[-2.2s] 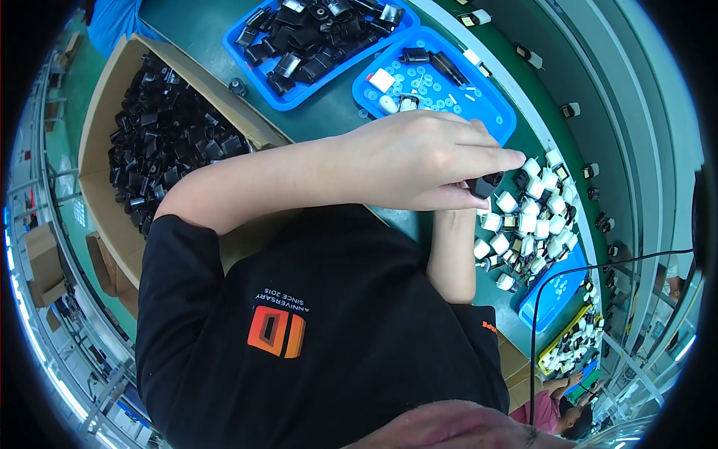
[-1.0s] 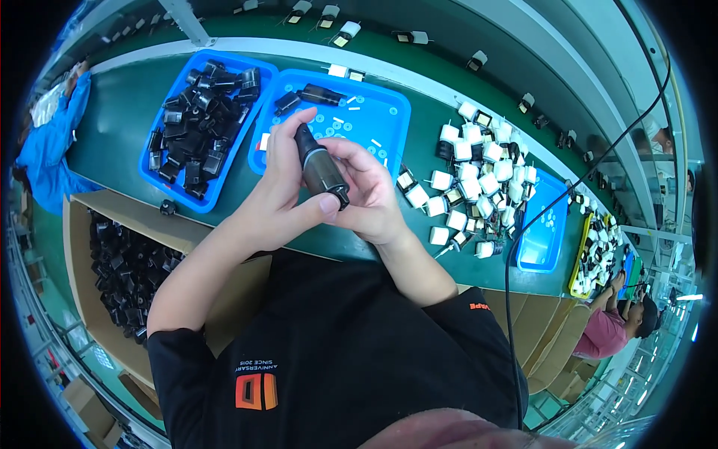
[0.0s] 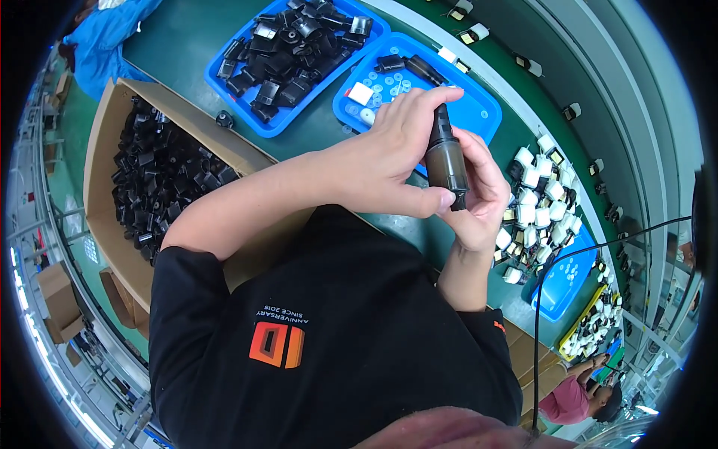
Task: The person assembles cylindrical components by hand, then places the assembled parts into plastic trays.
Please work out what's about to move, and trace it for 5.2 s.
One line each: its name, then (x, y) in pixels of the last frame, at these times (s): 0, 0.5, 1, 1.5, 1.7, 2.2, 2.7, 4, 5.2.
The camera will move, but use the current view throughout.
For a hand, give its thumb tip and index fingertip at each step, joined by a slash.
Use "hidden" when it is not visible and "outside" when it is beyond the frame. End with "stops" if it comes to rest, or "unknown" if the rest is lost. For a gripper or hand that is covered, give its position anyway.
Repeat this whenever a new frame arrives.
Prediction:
assembled dark pod cartridge: (445, 155) (453, 144) (450, 127) (446, 127) (444, 124) (445, 125) (452, 130) hidden hidden
left hand: (437, 199)/(456, 96) (442, 180)/(446, 94) (437, 170)/(451, 93) (438, 116)/(453, 94) (435, 118)/(449, 101) (440, 131)/(450, 99) (429, 170)/(453, 78) (192, 139)/(194, 129) (361, 127)/(365, 107)
right hand: (429, 204)/(452, 129) (441, 188)/(454, 124) (427, 152)/(472, 116) (454, 147)/(475, 112) (450, 144)/(465, 111) (441, 146)/(465, 116) (442, 172)/(468, 109) (563, 93)/(560, 101) (468, 149)/(478, 123)

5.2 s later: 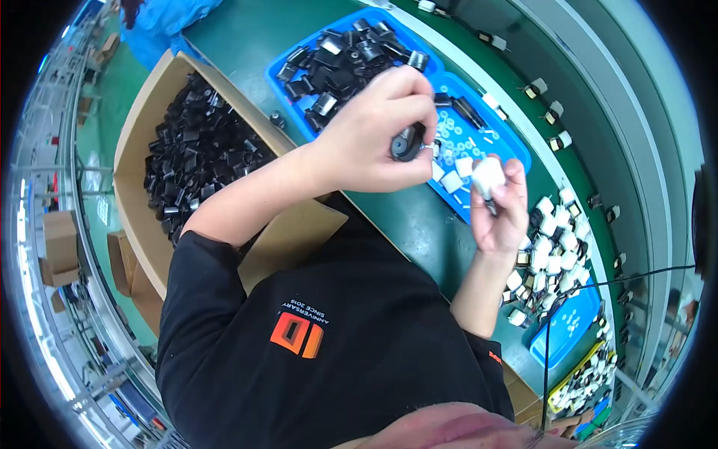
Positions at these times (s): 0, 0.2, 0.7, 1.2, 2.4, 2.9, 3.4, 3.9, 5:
translucent black pod shell: (407, 141) (443, 153) (432, 157) (440, 164) (463, 172) (494, 206) (492, 212) (490, 212) (473, 193)
white wick core with black base: (489, 182) (484, 187) (479, 174) (517, 195) (494, 190) hidden hidden hidden (473, 158)
left hand: (415, 151)/(424, 135) (452, 175)/(470, 155) (456, 188)/(483, 159) (430, 176)/(454, 155) (461, 191)/(482, 165) (476, 218)/(507, 184) (477, 222)/(506, 191) (469, 220)/(503, 190) (467, 226)/(481, 138)
right hand: (500, 188)/(511, 166) (488, 194)/(505, 172) (483, 185)/(493, 163) (503, 206)/(530, 188) (485, 195)/(502, 178) (504, 200)/(485, 164) (509, 192)/(484, 163) (506, 191)/(480, 163) (459, 218)/(480, 159)

